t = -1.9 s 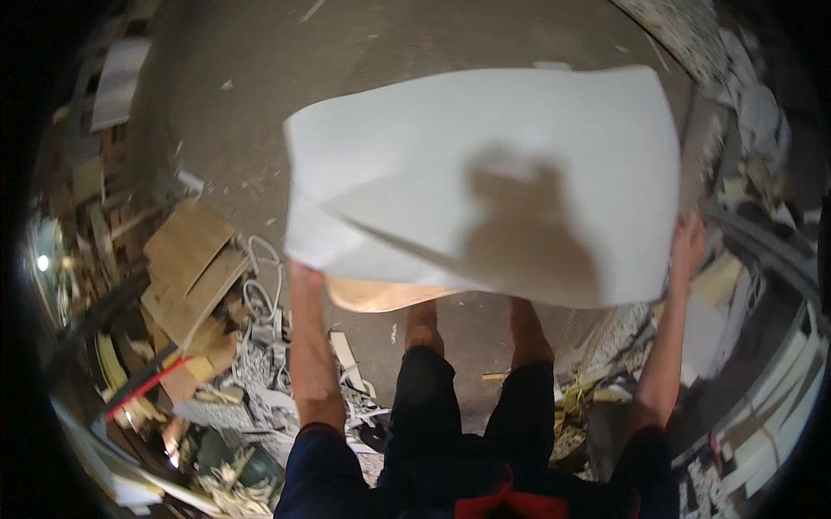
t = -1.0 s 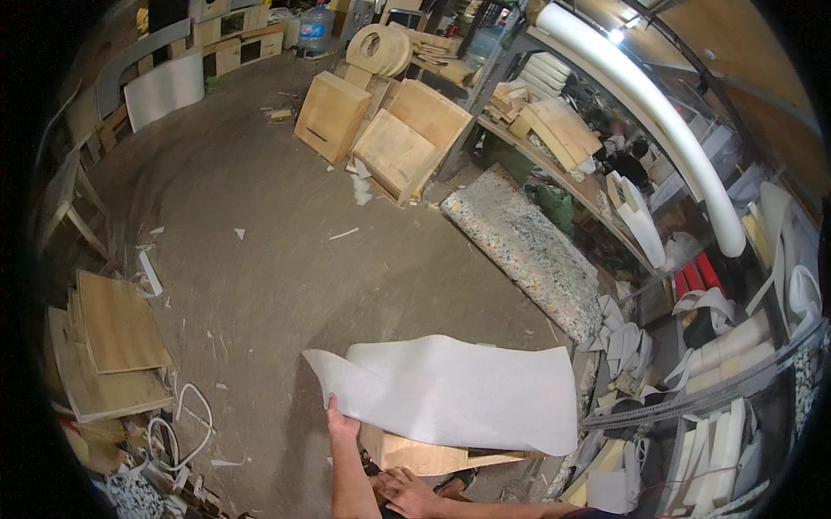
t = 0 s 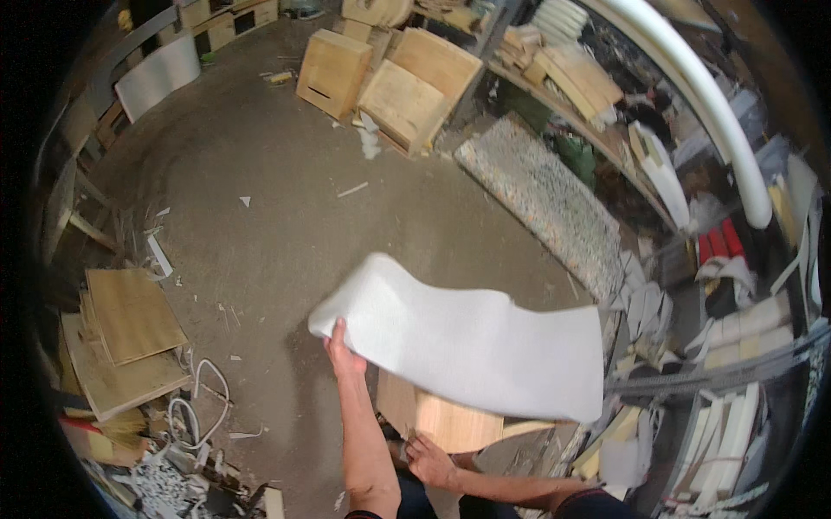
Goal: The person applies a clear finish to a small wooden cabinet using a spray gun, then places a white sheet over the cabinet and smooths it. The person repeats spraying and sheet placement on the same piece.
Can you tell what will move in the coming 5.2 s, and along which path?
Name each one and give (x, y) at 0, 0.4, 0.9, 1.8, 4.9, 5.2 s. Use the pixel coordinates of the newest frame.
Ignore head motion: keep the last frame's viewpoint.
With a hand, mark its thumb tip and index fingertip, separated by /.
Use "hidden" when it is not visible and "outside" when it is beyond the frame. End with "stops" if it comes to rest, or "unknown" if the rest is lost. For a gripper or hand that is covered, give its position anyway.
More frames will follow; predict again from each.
white foam sheet: (461, 350) (444, 328) (599, 318) (594, 391) stops
metal spray gun: hidden hidden (660, 484) hidden (611, 448) (612, 447)
left hand: (340, 321)/(335, 318) (406, 342)/(370, 295) (672, 412)/(679, 397) (519, 462)/(517, 452) outside outside
right hand: (412, 467)/(415, 463) (366, 459)/(368, 452) (586, 401)/(585, 390) (514, 510)/(509, 512) (600, 448)/(590, 449) (603, 449)/(594, 452)

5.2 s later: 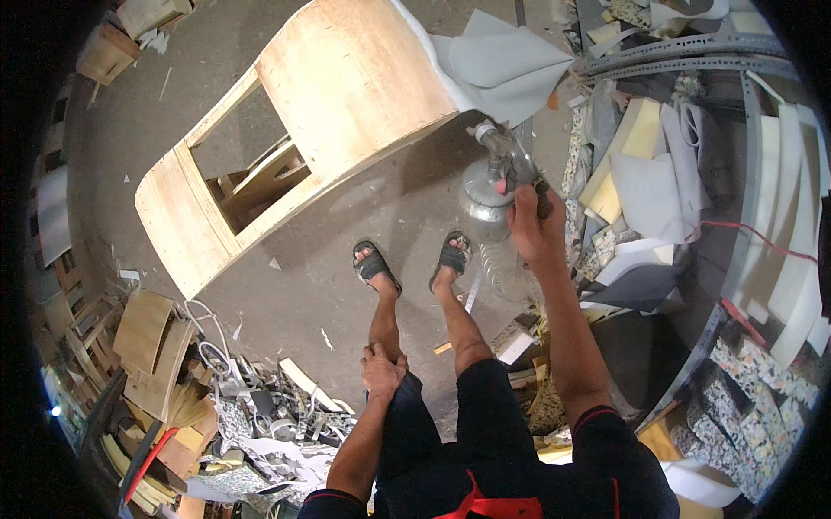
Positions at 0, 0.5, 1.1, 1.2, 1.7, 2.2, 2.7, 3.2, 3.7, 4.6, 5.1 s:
curved wooden cabinet: (286, 136) (286, 136) (286, 136) (286, 136) (286, 136) (301, 174) (325, 210) (332, 221) (331, 219) stops
metal spray gun: (496, 182) (440, 208) (366, 253) (367, 247) (357, 243) (351, 270) (396, 303) (388, 314) (370, 305) (462, 272) (481, 289)
left hand: (402, 361)/(375, 345) (394, 358)/(371, 344) (386, 361)/(368, 346) (383, 358)/(365, 345) (157, 243)/(146, 262) (181, 276)/(182, 284) (207, 312)/(202, 312) (225, 326)/(217, 324) (229, 329)/(220, 325) (227, 328)/(218, 322) (221, 328)/(216, 320)
right hand: (513, 182)/(507, 191) (456, 215)/(460, 211) (368, 260)/(377, 242) (371, 254)/(380, 242) (356, 259)/(381, 228) (351, 292)/(381, 260) (396, 322)/(418, 289) (390, 332)/(410, 304) (378, 312)/(393, 290) (524, 244)/(491, 250) (582, 257)/(529, 253)

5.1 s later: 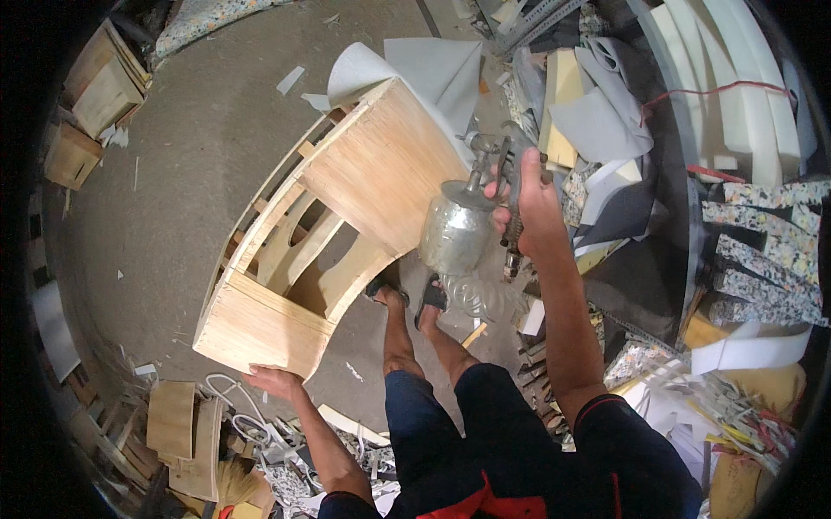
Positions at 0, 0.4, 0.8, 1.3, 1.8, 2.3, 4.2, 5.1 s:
curved wooden cabinet: (325, 234) (328, 233) (322, 230) (319, 226) (316, 245) (306, 250) (315, 247) (306, 242)
metal spray gun: (470, 210) (497, 241) (484, 234) (494, 251) (436, 297) (388, 351) (344, 298) (280, 372)
left hand: (249, 367)/(242, 366) (245, 364)/(238, 366) (240, 360)/(235, 361) (239, 357)/(235, 360) (236, 351)/(231, 358) (235, 354)/(230, 355) (253, 363)/(246, 359) (246, 366)/(248, 348)
right hand: (533, 148)/(496, 170) (552, 195)/(521, 212) (526, 208)/(500, 215) (516, 250)/(508, 254) (448, 295)/(449, 294) (396, 354)/(404, 344) (318, 267)/(352, 269) (268, 374)/(292, 354)

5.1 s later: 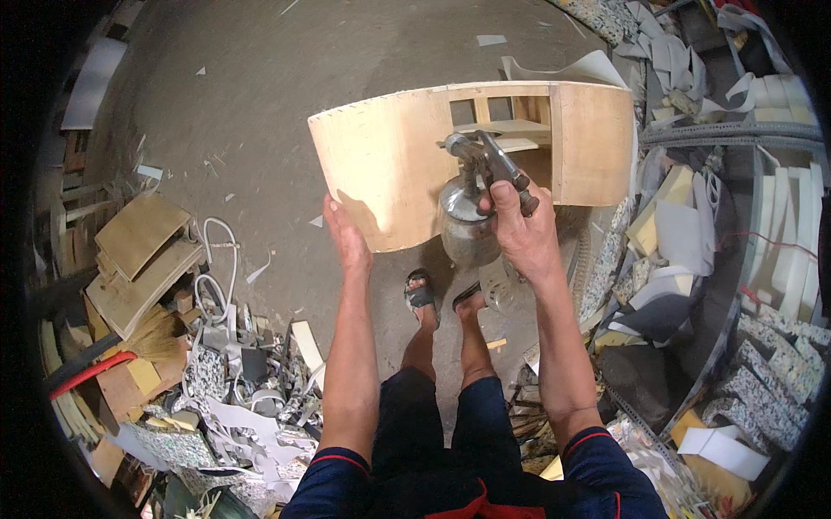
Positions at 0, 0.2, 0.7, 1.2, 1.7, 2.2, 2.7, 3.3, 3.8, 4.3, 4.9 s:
curved wooden cabinet: (474, 149) (472, 146) (479, 146) (479, 121) (474, 81) (381, 53) stops
metal spray gun: (475, 197) (461, 219) (484, 256) (508, 259) (484, 212) (435, 189) (320, 229) (268, 227) (245, 154) (239, 98) (268, 60)
left hand: (330, 203)/(332, 194) (319, 202)/(331, 189) (308, 198)/(328, 184) (291, 169)/(323, 160) (284, 117)/(316, 122) (305, 255)/(306, 254) (236, 292)/(237, 290) (201, 243)/(202, 222) (187, 221)/(198, 188) (186, 210)/(197, 182) (189, 198)/(199, 178)
right hand: (492, 180)/(489, 195) (490, 201)/(479, 217) (509, 251)/(499, 257) (515, 257)/(515, 252) (502, 211)/(491, 211) (443, 185)/(453, 200) (303, 242)/(344, 231) (264, 227)/(285, 228) (245, 155)/(256, 165) (236, 98)/(238, 111) (268, 44)/(278, 71)

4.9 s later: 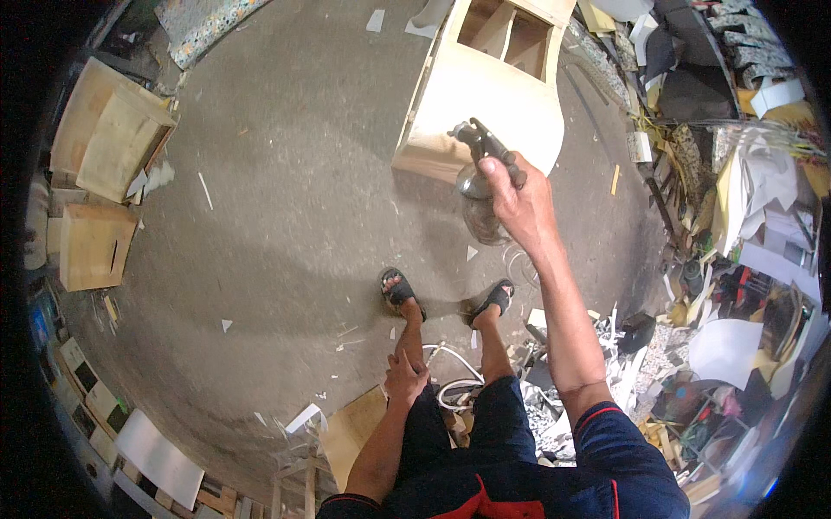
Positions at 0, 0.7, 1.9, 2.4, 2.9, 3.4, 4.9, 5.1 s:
metal spray gun: (483, 175) (509, 154) (500, 220) (544, 255) (490, 252) (575, 240) (684, 163) (685, 163)
left hand: (423, 367)/(400, 351) (422, 368)/(396, 344) (424, 372)/(397, 346) (422, 370)/(396, 345) (423, 371)/(399, 347) (426, 361)/(399, 336) (798, 178)/(796, 178) (796, 169)/(793, 168)
right hand: (480, 161)/(491, 174) (536, 135)/(521, 166) (527, 216)/(515, 220) (569, 244)/(554, 255) (511, 254)/(496, 260) (590, 236)/(579, 237) (694, 170)/(679, 172) (697, 169)/(685, 169)

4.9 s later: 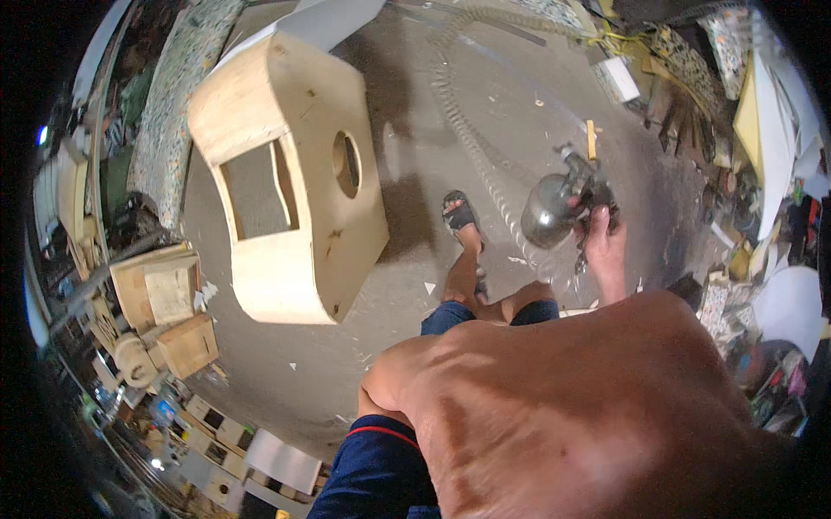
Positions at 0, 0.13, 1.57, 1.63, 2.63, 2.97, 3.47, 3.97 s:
white foam sheet: (318, 23) (318, 23) (318, 23) (318, 23) (318, 23) (363, 101) (363, 47) (297, 15)
metal spray gun: (565, 201) (591, 179) (627, 139) (627, 139) hidden hidden hidden hidden
right hand: (588, 210)/(570, 210) (625, 180)/(604, 181) (632, 146)/(625, 161) (630, 141)/(625, 156) (419, 1)/(435, 6) outside/(390, 11) outside outside

